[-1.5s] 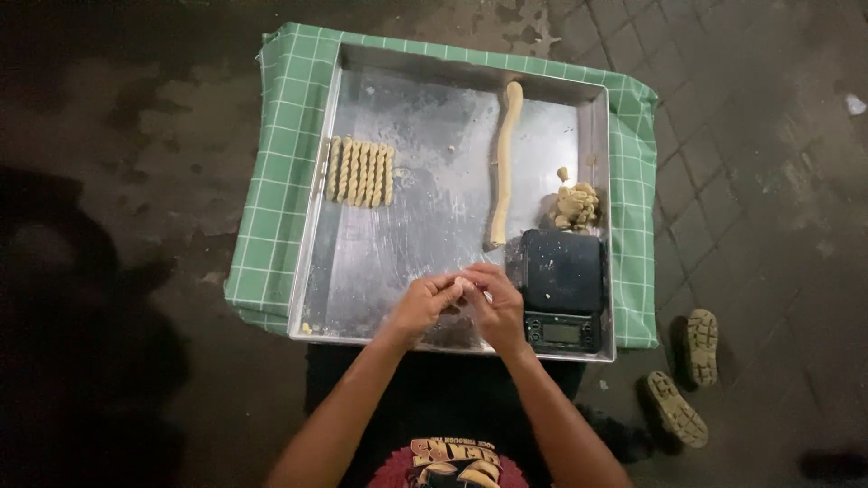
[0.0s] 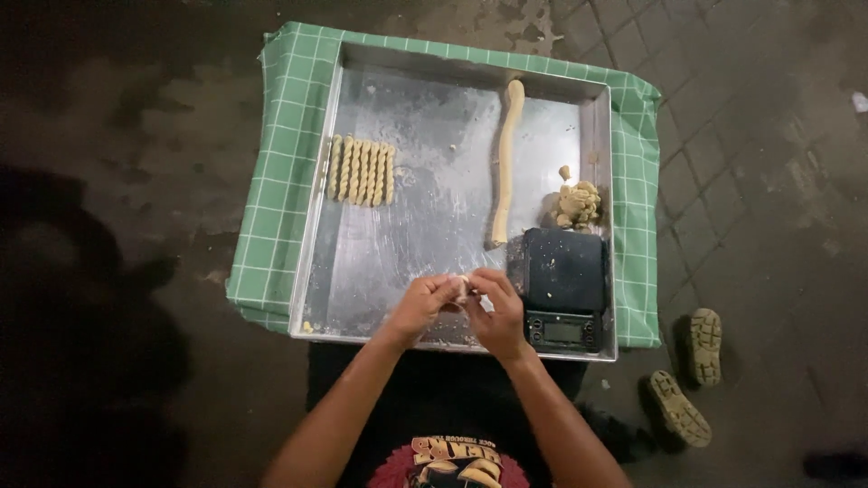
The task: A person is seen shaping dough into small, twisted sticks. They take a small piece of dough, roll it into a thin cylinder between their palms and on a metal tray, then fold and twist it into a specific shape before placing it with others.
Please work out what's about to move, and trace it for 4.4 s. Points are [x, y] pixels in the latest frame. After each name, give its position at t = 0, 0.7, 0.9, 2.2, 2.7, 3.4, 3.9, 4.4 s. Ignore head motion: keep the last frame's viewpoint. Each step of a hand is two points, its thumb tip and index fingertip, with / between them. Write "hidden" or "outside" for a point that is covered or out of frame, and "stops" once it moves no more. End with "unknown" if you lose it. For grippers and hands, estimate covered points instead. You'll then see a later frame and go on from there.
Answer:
small piece of dough: [462, 286] [464, 285] [465, 285] [462, 284] [469, 286] [458, 288] [450, 289] [467, 306]
right hand: [464, 292]/[468, 276] [464, 288]/[471, 273] [463, 289]/[470, 275] [466, 294]/[466, 273] [469, 289]/[469, 280] [457, 301]/[451, 286] [455, 311]/[458, 280] [467, 309]/[459, 288]

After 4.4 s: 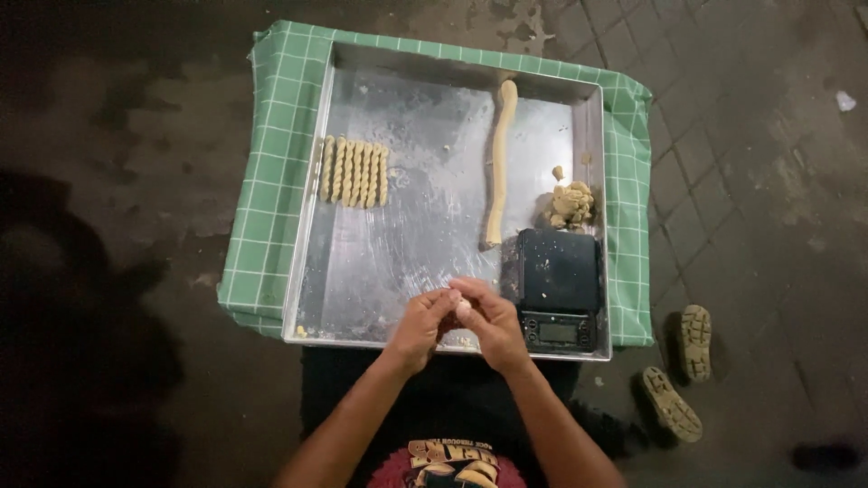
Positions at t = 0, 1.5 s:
small piece of dough: [462, 308] [468, 267]
left hand: [452, 293]/[468, 301] [461, 256]/[483, 268]
right hand: [463, 310]/[454, 289] [476, 261]/[473, 248]

